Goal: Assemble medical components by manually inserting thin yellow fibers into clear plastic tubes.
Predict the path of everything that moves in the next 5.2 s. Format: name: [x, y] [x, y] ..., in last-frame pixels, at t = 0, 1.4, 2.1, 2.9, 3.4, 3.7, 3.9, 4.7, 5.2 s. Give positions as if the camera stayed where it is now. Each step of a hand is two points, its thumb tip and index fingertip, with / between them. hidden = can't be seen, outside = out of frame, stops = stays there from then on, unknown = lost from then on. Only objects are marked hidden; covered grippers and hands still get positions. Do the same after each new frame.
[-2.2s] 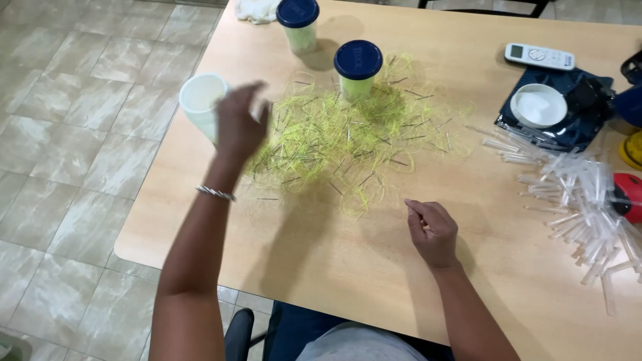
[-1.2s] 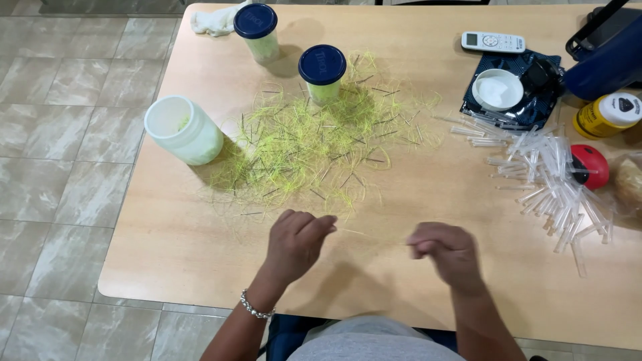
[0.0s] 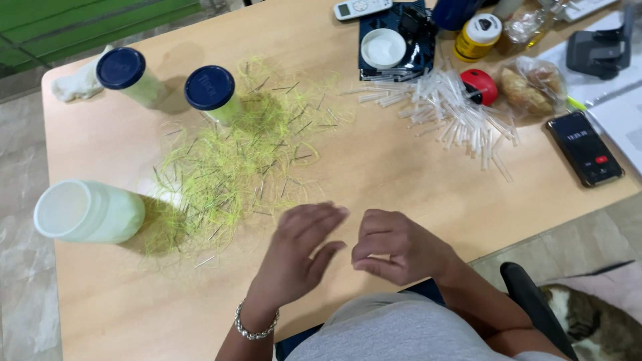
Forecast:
thin yellow fiber with metal needle: [350, 229] [382, 184] [378, 208] [338, 205] [361, 207] [352, 216] [347, 211] [346, 200] [364, 199]
left hand: [343, 245]/[346, 215] [315, 201]/[301, 179] [354, 220]/[356, 216] [330, 199]/[334, 198] [355, 210]/[358, 208] [348, 216]/[355, 213] [341, 212]/[350, 208] [343, 199]/[336, 176] [340, 183]/[353, 175]
right hand: [352, 264]/[356, 263] [491, 175]/[476, 205] [448, 172]/[440, 203] [431, 156]/[433, 162] [368, 201]/[367, 200] [376, 204]/[377, 188] [383, 195]/[381, 188] [362, 205]/[354, 205] [396, 219]/[392, 233]

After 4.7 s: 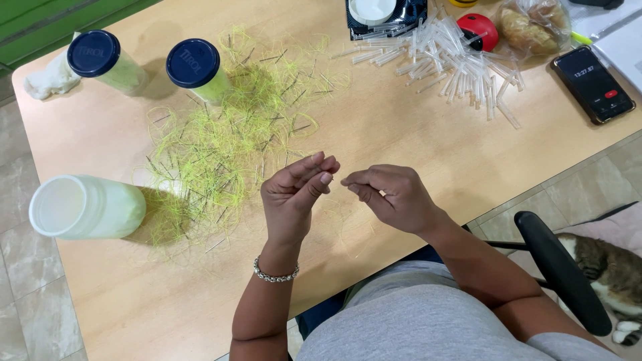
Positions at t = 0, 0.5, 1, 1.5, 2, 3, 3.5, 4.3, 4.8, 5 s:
thin yellow fiber with metal needle: [335, 178] [354, 175] [306, 140] [342, 176] [358, 181] [340, 171] [324, 144] [341, 172] [350, 170] [361, 182]
left hand: [332, 178]/[322, 155] [326, 161]/[339, 151] [281, 143]/[282, 134] [343, 183]/[343, 163] [356, 197]/[359, 179] [343, 179]/[341, 159] [284, 141]/[292, 143] [344, 184]/[344, 166] [347, 182]/[352, 172] [356, 202]/[362, 184]
right hand: [352, 182]/[345, 182] [389, 192]/[386, 206] outside [414, 177]/[429, 165] [369, 173]/[365, 173] [361, 190]/[356, 197] [606, 163]/[613, 157] [363, 176]/[358, 159] [360, 166]/[355, 162] [365, 168]/[360, 169]

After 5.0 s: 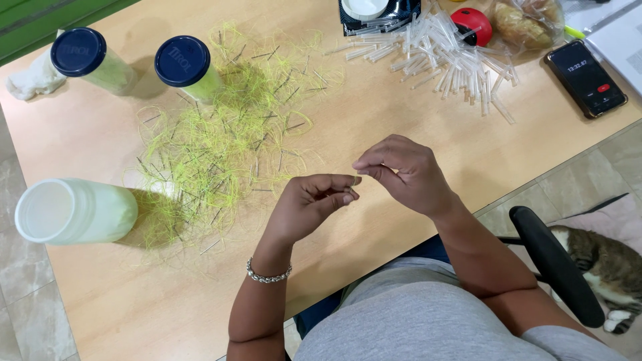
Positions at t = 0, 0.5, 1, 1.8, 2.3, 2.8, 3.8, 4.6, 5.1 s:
thin yellow fiber with metal needle: [355, 180] [348, 182] [334, 169] [251, 137] [338, 170] [347, 171] [337, 168] [311, 149] [355, 174]
left hand: [351, 200]/[356, 182] [350, 201]/[352, 177] [339, 179]/[335, 157] [248, 144]/[247, 134] [341, 188]/[340, 168] [345, 187]/[345, 172] [335, 176]/[346, 167] [315, 162]/[312, 145] [355, 191]/[356, 173]
right hand: [359, 166]/[354, 167] [356, 169]/[352, 170] [349, 182]/[342, 183] outside [353, 182]/[349, 169] [356, 169]/[352, 167] [357, 194]/[352, 196] [596, 138]/[559, 138] [364, 171]/[360, 168]

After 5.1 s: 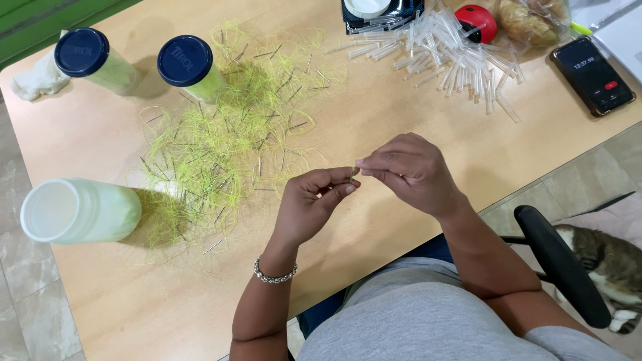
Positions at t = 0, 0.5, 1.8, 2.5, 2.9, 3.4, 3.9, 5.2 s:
thin yellow fiber with metal needle: [354, 171] [362, 188] [355, 141] [382, 197] [369, 187] [353, 161] [360, 152] [364, 180]
left hand: [354, 189]/[356, 171] [364, 204]/[370, 189] [343, 153]/[352, 155] [377, 212]/[383, 196] [369, 206]/[375, 183] [358, 177]/[356, 155] [360, 169]/[362, 149] [364, 195]/[371, 176]
right hand: [364, 169]/[359, 166] [368, 170]/[366, 171] [620, 165]/[629, 175] [397, 170]/[388, 169] [386, 173]/[375, 169] [382, 194]/[368, 199] [530, 143]/[500, 151] [387, 194]/[387, 179]

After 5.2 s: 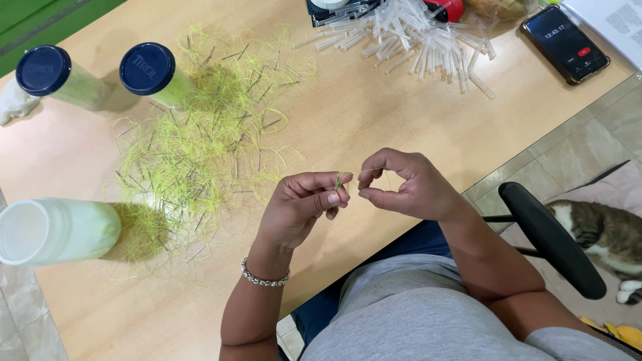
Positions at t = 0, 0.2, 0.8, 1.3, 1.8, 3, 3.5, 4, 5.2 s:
thin yellow fiber with metal needle: [339, 182] [331, 174] [329, 168] [332, 168] [334, 168] [344, 174] [351, 191] [331, 173] [338, 172]
left hand: [340, 196]/[346, 177] [332, 189]/[337, 167] [334, 181]/[334, 158] [339, 182]/[333, 161] [342, 182]/[336, 158] [344, 190]/[347, 170] [350, 209]/[358, 190] [343, 190]/[337, 161] [344, 187]/[344, 170]
right hand: [363, 194]/[360, 179] [361, 184]/[354, 176] [348, 190]/[348, 187] [351, 179]/[352, 187] [349, 183]/[353, 189] [357, 185]/[351, 169] [356, 170]/[351, 171] [347, 176]/[344, 175] [356, 175]/[351, 172]

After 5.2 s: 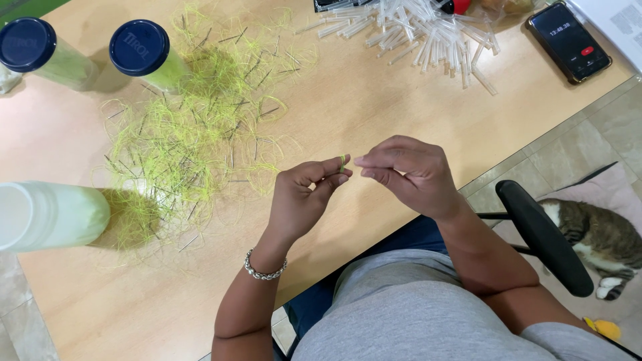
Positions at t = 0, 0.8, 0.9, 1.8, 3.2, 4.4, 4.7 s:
thin yellow fiber with metal needle: [343, 162] [356, 172] [355, 174] [350, 186] [349, 168] [340, 171] [337, 175]
left hand: [348, 178]/[349, 161] [348, 187]/[354, 182] [349, 190]/[356, 182] [350, 193]/[357, 184] [349, 172]/[350, 167] [343, 170]/[345, 174] [349, 176]/[350, 174]
right hand: [363, 166]/[358, 163] [357, 181]/[353, 184] [357, 179]/[355, 183] [354, 188]/[353, 189] [355, 164]/[354, 170] [347, 179]/[334, 159] [342, 177]/[336, 169]

